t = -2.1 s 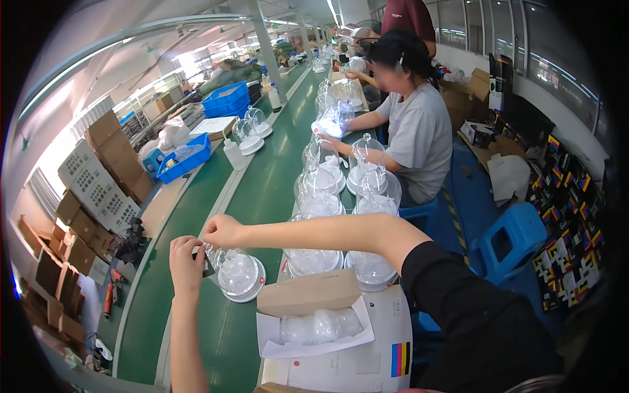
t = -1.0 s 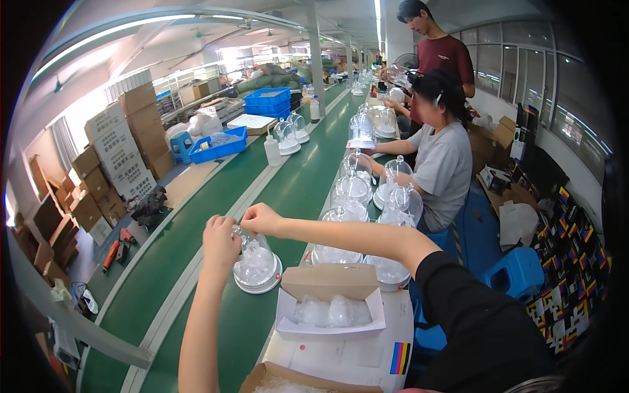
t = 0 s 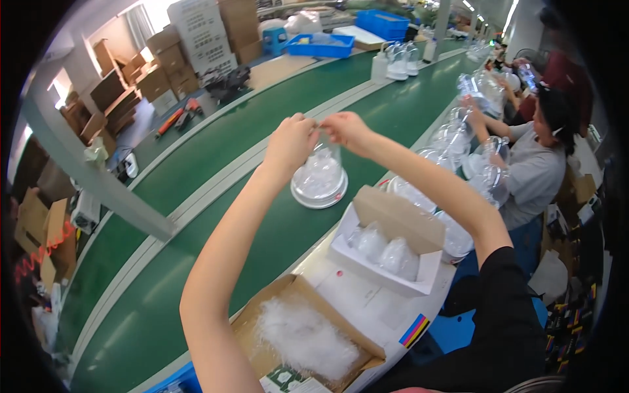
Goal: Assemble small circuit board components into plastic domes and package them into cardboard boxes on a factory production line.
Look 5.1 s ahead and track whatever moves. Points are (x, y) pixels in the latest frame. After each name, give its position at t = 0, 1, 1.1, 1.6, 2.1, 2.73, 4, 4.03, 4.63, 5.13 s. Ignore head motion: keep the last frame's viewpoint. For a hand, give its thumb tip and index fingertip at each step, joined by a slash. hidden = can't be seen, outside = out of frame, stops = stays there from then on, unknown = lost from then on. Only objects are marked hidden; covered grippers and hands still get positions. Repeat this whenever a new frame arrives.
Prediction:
clear plastic dome with white base: (318, 175) (228, 154) (200, 146) (194, 152) (170, 166) (117, 302) stops
white carton with wrapped parts: (388, 246) (388, 246) (388, 246) (388, 246) (388, 246) (388, 246) (388, 246) (388, 246) (391, 285) (393, 282)
left hand: (316, 131)/(312, 127) (200, 119)/(197, 118) (179, 120)/(174, 117) (178, 133)/(172, 127) (167, 176)/(155, 155) (238, 352)/(238, 342) (309, 386)/(300, 377) (308, 387)/(300, 378) (311, 391)/(296, 384) (291, 380)/(283, 372)
right hand: (321, 119)/(321, 125) (319, 192)/(330, 160) (316, 193)/(327, 158) (316, 199)/(327, 160) (296, 203)/(311, 164) (301, 206)/(315, 165) (284, 325)/(268, 313) (287, 320)/(270, 308) (380, 294)/(393, 286) (269, 321)/(268, 309)

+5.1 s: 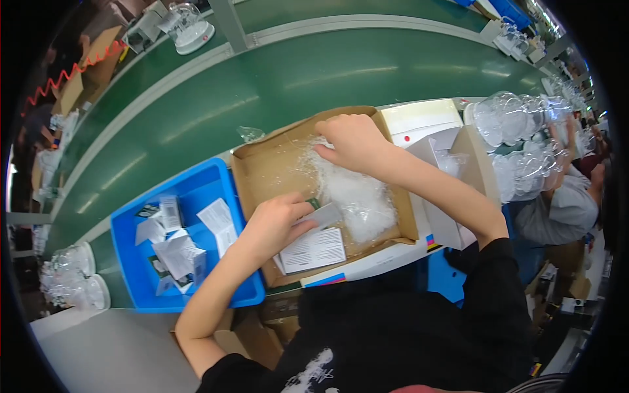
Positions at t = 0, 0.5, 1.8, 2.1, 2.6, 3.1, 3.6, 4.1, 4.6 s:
folded green and white hang tag: (316, 215) (297, 216) (279, 206) (292, 195) (300, 208) (302, 219) (301, 225) (307, 225) (302, 233)
thin clear plastic tag fastener: hidden hidden (321, 172) (312, 171) (310, 182) (311, 184) hidden hidden hidden
left hand: (313, 227)/(308, 214) (297, 213)/(290, 198) (276, 201)/(278, 200) (268, 185)/(287, 180) (296, 200)/(296, 187) (303, 212)/(303, 200) (293, 212)/(292, 207) (299, 206)/(306, 199) (295, 214)/(292, 208)
right hand: (325, 150)/(329, 138) (329, 161)/(330, 155) (332, 176)/(333, 171) (325, 179)/(323, 174) (322, 182)/(319, 177) (321, 186)/(318, 179) (311, 204)/(305, 200) (308, 191)/(308, 187) (305, 212)/(304, 208)

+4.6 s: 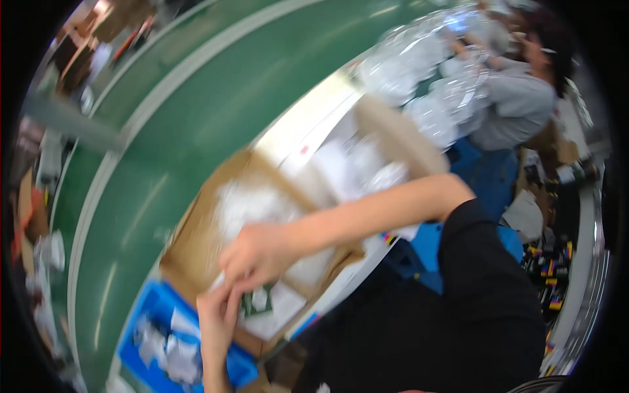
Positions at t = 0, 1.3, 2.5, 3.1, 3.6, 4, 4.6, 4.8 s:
folded green and white hang tag: (255, 300) (237, 285) (232, 283) (232, 283) (232, 285) (256, 282) (261, 291) (268, 296)
left hand: (239, 287)/(235, 282) (221, 275)/(221, 265) (217, 275)/(215, 263) (217, 275)/(215, 263) (218, 275)/(216, 262) (216, 276)/(225, 261) (237, 286)/(241, 286) (240, 290)/(243, 292)
right hand: (240, 290)/(237, 287) (249, 261)/(247, 260) (241, 251)/(241, 249) (240, 253)/(241, 250) (241, 257)/(240, 254) (242, 263)/(239, 259) (240, 272)/(234, 269) (232, 265)/(229, 263)

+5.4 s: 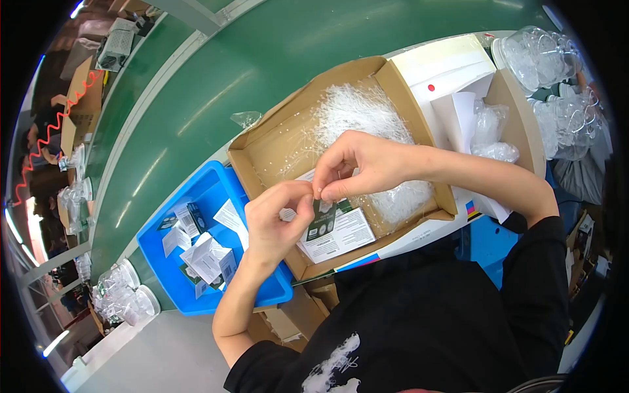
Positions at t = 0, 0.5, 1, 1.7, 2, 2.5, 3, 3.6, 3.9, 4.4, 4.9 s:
folded green and white hang tag: (321, 218) (318, 215) (332, 210) (332, 205) (328, 205) (331, 225) (325, 198) (329, 203) (330, 201) (329, 206) (330, 207)
thin clear plastic tag fastener: (313, 192) (312, 189) (311, 176) (313, 180) (314, 185) (314, 187) (310, 182) (313, 188) stops
left hand: (308, 196)/(310, 191) (306, 195)/(308, 189) (306, 195)/(308, 191) (317, 194)/(318, 194) (312, 194)/(313, 187) (302, 193)/(306, 189) (305, 186)/(300, 159) (312, 191)/(299, 154) unknown
right hand: (328, 200)/(320, 199) (330, 199)/(322, 196) (319, 166)/(316, 163) (320, 181)/(316, 180) (321, 182)/(316, 186) (321, 184)/(314, 186) (321, 179)/(311, 179) (324, 185)/(315, 186) (322, 181)/(313, 179) (326, 189)/(318, 184) (328, 187)/(323, 180)

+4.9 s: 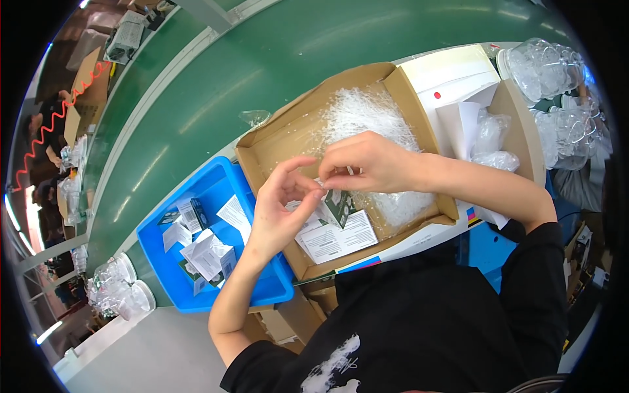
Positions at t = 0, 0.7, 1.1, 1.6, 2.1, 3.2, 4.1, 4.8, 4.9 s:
folded green and white hang tag: (335, 207) (338, 212) (334, 211) (334, 211) (333, 211) (333, 210) (346, 118) (359, 115) (358, 114)
left hand: (320, 194)/(313, 161) (321, 199)/(318, 165) (319, 198)/(317, 167) (312, 198)/(307, 171) (310, 195)/(311, 173) (311, 191)/(313, 172) (303, 179)/(298, 155) (306, 180)/(307, 167) (306, 179)/(307, 166)
right hand: (334, 187)/(329, 180) (336, 196)/(334, 189) (334, 194)/(333, 188) (328, 195)/(330, 190) (329, 193)/(331, 188) (330, 189)/(330, 184) (376, 102)/(379, 105) (373, 132)/(373, 127) (373, 132)/(373, 126)

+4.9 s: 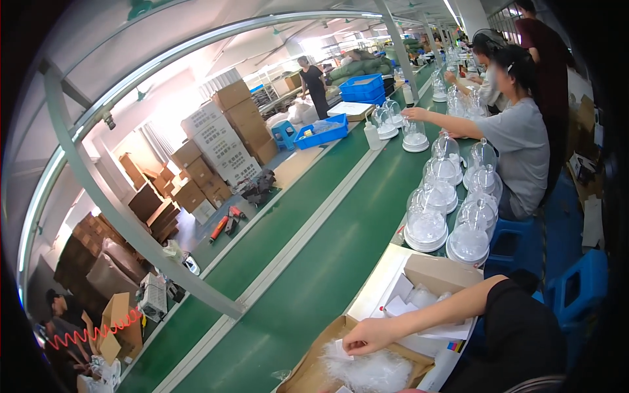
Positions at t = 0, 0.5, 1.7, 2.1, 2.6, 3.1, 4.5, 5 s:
folded green and white hang tag: (339, 350) (341, 350) (341, 350) (343, 349) (346, 349) (348, 351) (346, 364) (342, 359)
left hand: outside/(329, 390) outside/(331, 392) outside/(335, 392) outside/(336, 391) outside/(336, 391) outside/(338, 390) stops
right hand: (352, 354)/(352, 351) (354, 354)/(354, 350) (355, 350)/(352, 348) (359, 351)/(356, 348) (361, 350)/(359, 347) (364, 350)/(364, 346) (366, 345)/(366, 344) (365, 340)/(361, 340)

